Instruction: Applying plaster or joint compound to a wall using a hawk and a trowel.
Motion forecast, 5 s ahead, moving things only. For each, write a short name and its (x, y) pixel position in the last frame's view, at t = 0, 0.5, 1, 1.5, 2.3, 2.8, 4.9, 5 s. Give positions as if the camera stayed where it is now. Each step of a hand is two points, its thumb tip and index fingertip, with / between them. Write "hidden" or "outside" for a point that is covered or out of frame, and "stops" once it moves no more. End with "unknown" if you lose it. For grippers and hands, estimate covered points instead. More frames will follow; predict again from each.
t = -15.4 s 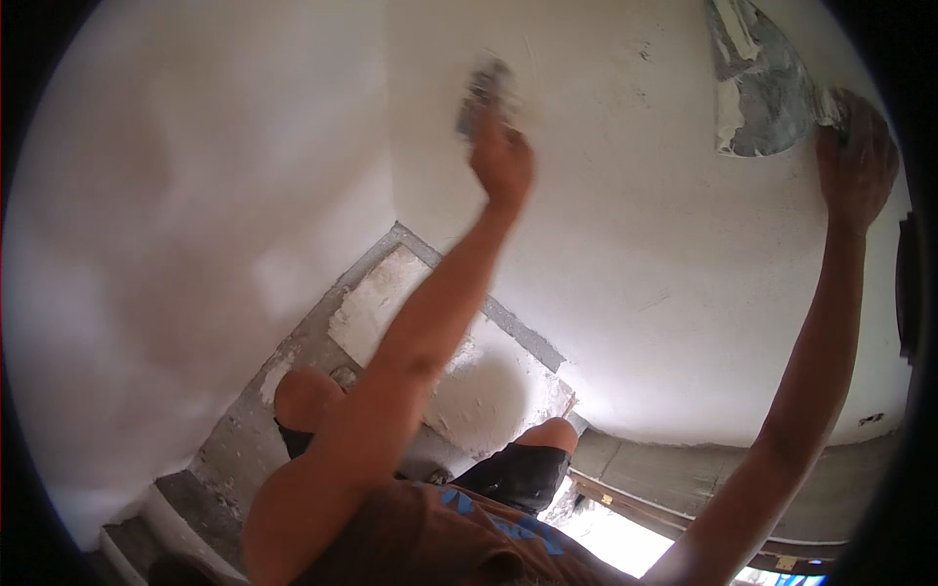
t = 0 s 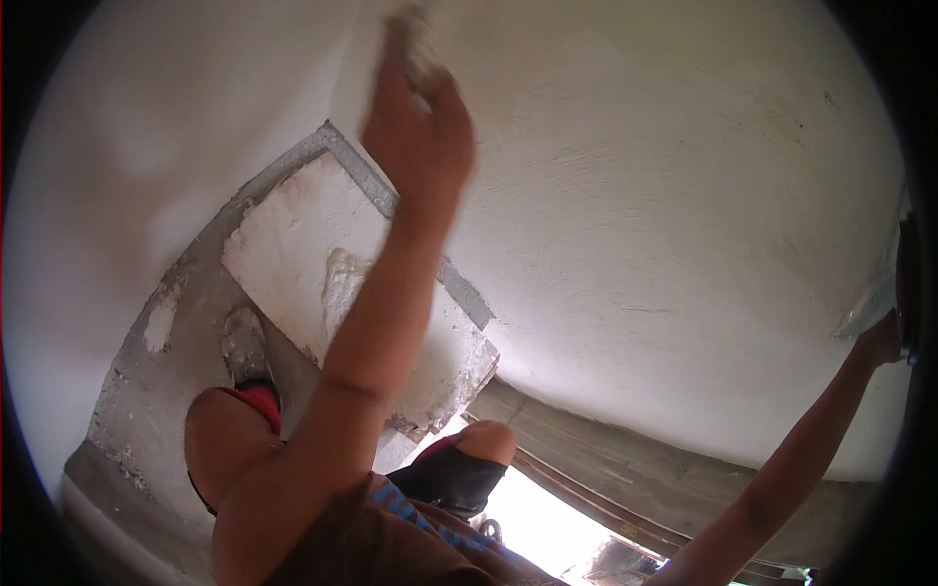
rectangular plastering trowel: (415, 56) (613, 285) outside outside (415, 250) (413, 226) (752, 188) hidden
wide putty knife with blue handle: hidden (870, 276) (862, 245) (824, 196) (667, 255) (313, 150) (385, 220) (433, 231)
left hand: (443, 72)/(422, 33) (615, 280)/(637, 249) (472, 38)/(454, 5) outside (407, 257)/(429, 202) (299, 223)/(342, 196) (369, 229)/(374, 204) (398, 248)/(400, 226)

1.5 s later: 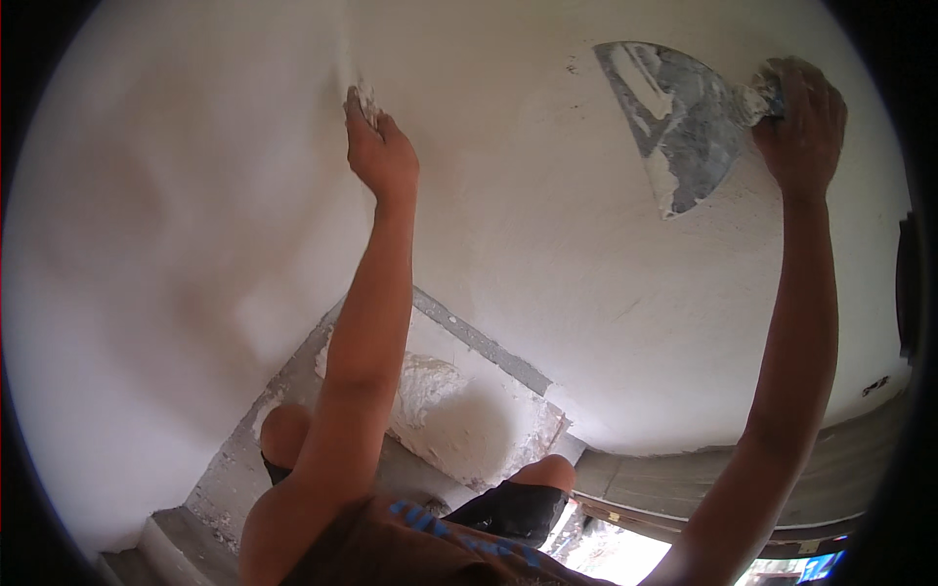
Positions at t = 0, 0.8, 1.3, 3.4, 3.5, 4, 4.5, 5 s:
rectangular plastering trowel: (362, 100) (427, 315) (409, 295) (523, 184) (521, 45) (508, 27) outside outside
wide putty knife with blue handle: (689, 120) (544, 253) (345, 264) (416, 308) (449, 308) (450, 333) (422, 353) (418, 328)
left hand: (391, 119)/(362, 97) (421, 320)/(428, 285) (348, 299)/(370, 287) (406, 315)/(408, 300) (428, 325)/(429, 311) (417, 354)/(413, 343) (394, 356)/(397, 356) (390, 342)/(391, 334)
right hand: (780, 104)/(783, 58) (519, 330)/(510, 317) (384, 384)/(372, 372) (525, 222)/(521, 188) (543, 77)/(514, 17) (489, 44)/(484, 13) outside outside

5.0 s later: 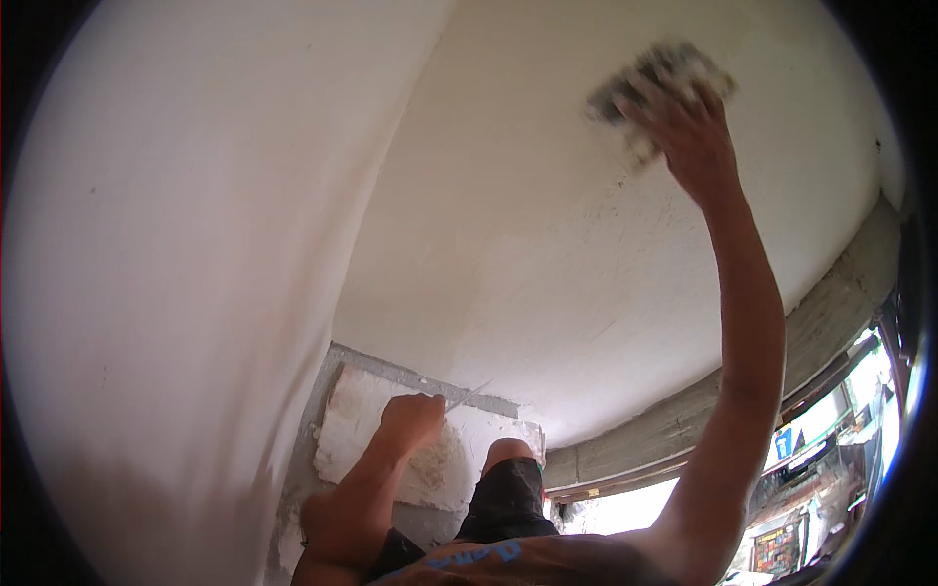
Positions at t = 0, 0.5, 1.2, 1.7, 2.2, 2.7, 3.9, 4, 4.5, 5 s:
rectangular plastering trowel: (660, 100) (506, 57) (651, 164) (520, 341) (479, 147) (444, 125) (570, 130) (579, 62) (477, 128) (439, 284)
wide putty knife with blue handle: (462, 398) (482, 401) (467, 412) (451, 332) (466, 377) (462, 374) (466, 395) (463, 398) (465, 411) (454, 428)
left hand: (440, 421)/(432, 414) (459, 422)/(449, 412) (444, 427)/(435, 420) (445, 367)/(454, 368) (448, 404)/(436, 395) (447, 402)/(433, 394) (449, 419)/(436, 405) (449, 420)/(436, 406) (441, 435)/(430, 427) (432, 453)/(421, 440)
right hand: (661, 122)/(625, 103) (510, 90)/(472, 81) (649, 190)/(621, 167) (529, 363)/(517, 331) (482, 184)/(449, 169) (452, 160)/(424, 151) (553, 154)/(536, 115) (565, 74)/(557, 30) (458, 142)/(456, 108) (436, 306)/(425, 288)

